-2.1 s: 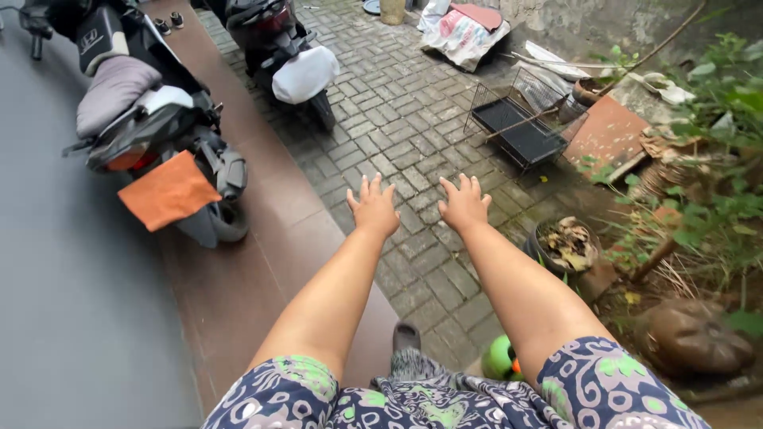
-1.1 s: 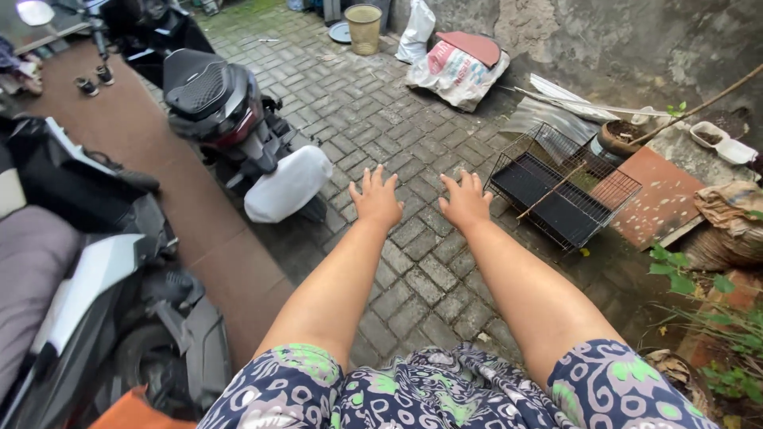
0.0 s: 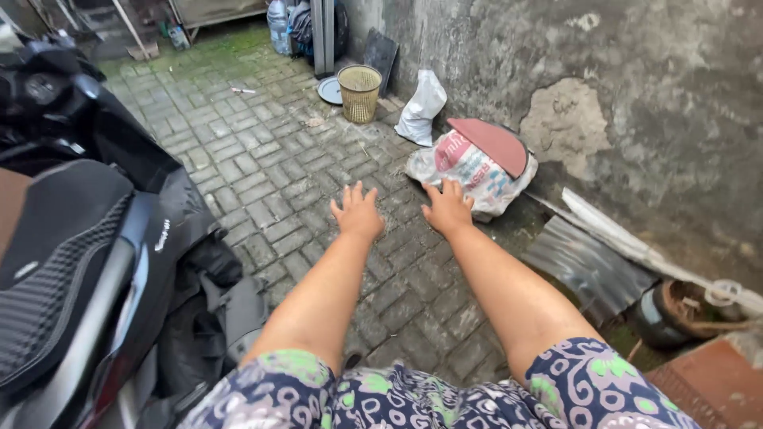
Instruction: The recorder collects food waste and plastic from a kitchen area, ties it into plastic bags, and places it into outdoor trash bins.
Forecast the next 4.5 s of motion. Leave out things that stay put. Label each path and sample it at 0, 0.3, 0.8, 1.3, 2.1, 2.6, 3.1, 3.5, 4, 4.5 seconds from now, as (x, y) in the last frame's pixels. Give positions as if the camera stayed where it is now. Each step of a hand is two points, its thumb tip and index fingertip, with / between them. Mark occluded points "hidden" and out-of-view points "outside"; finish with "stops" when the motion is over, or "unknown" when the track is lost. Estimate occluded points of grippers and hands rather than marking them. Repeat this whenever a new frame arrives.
left hand: (382, 219)/(374, 188) (365, 146)/(358, 115) (333, 68)/(320, 38) (262, 33)/(247, 10) outside outside outside outside outside outside
right hand: (424, 208)/(425, 182) (405, 139)/(403, 115) (356, 59)/(353, 43) (282, 29)/(280, 18) outside outside outside outside outside outside

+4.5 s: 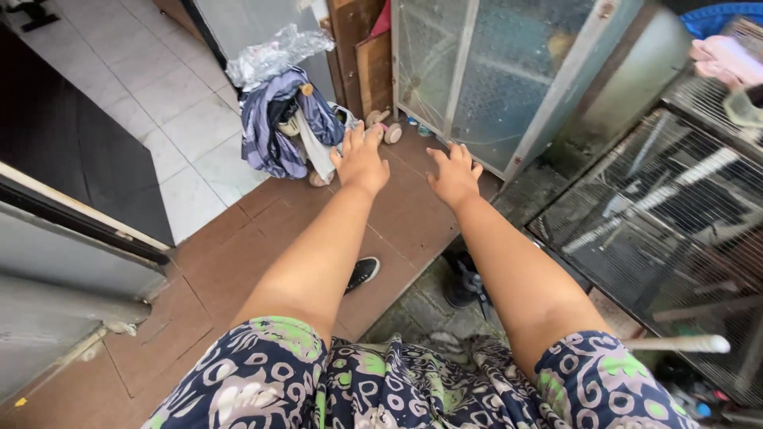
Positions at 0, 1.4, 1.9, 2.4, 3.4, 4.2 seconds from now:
clear plastic bag: (278, 55) (274, 54) (236, 21) (190, 196) outside hidden
left hand: (383, 167)/(376, 127) (265, 81)/(262, 76) (225, 48)/(223, 46) (192, 243)/(178, 241) outside unknown
right hand: (429, 179)/(429, 152) (299, 71)/(283, 56) (268, 6)/(298, 3) (141, 180)/(134, 172) outside unknown

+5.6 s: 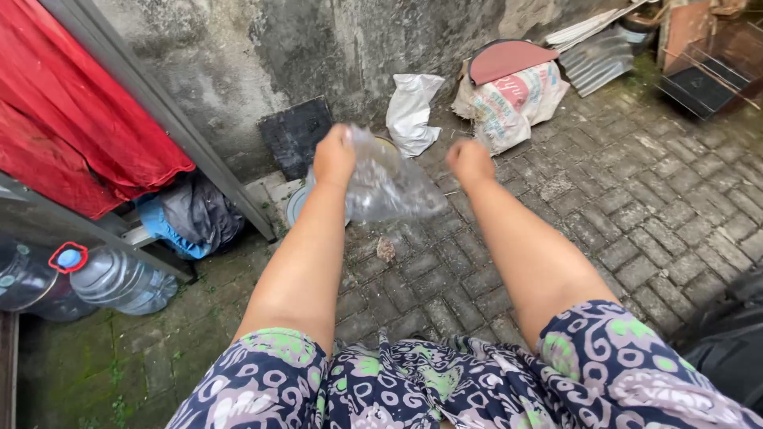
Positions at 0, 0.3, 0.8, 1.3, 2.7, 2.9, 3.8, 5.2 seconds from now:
clear plastic bag: (384, 179) (318, 59) (356, 105) (379, 55) (376, 134) (371, 141) (374, 168) (371, 175)
left hand: (348, 133)/(348, 128) (327, 28)/(331, 26) (321, 67)/(319, 75) (337, 90)/(335, 79) (344, 126)/(341, 116) (348, 130)/(343, 125) (363, 152)/(360, 150) (352, 172)/(351, 167)
right hand: (454, 150)/(451, 153) (420, 63)/(419, 57) (414, 119)/(403, 99) (431, 133)/(419, 124) (399, 139)/(398, 98) (393, 147)/(394, 110) (391, 176)/(385, 153) (365, 174)/(362, 170)

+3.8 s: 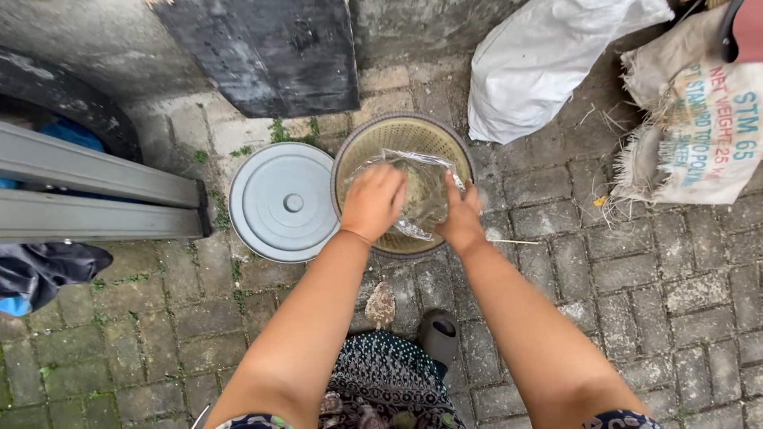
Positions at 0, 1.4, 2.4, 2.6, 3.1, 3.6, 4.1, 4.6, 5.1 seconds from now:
round gray bin lid: (292, 203) (292, 203) (292, 203) (292, 203) (297, 208) (302, 203) (202, 117) (416, 90) (425, 177)
left hand: (396, 184)/(391, 176) (359, 207)/(359, 193) (313, 218)/(306, 206) (323, 233)/(318, 226) (346, 241)/(343, 231) (345, 236)/(344, 229) (214, 167)/(206, 164) (302, 118)/(299, 111) (336, 179)/(326, 180)
right hand: (441, 233)/(449, 173) (388, 205)/(385, 189) (309, 211)/(295, 196) (312, 217)/(300, 201) (312, 216)/(297, 190) (305, 212)/(295, 193) (281, 168)/(266, 148) (430, 100)/(464, 45) (423, 194)/(419, 163)

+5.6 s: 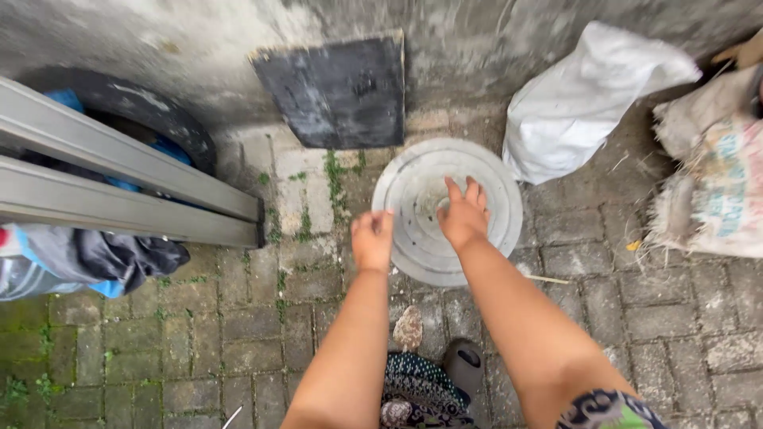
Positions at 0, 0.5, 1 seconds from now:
left hand: (387, 216)/(373, 213) outside (491, 121)/(582, 95)
right hand: (439, 210)/(444, 180) (556, 141)/(524, 134) (571, 144)/(525, 78)

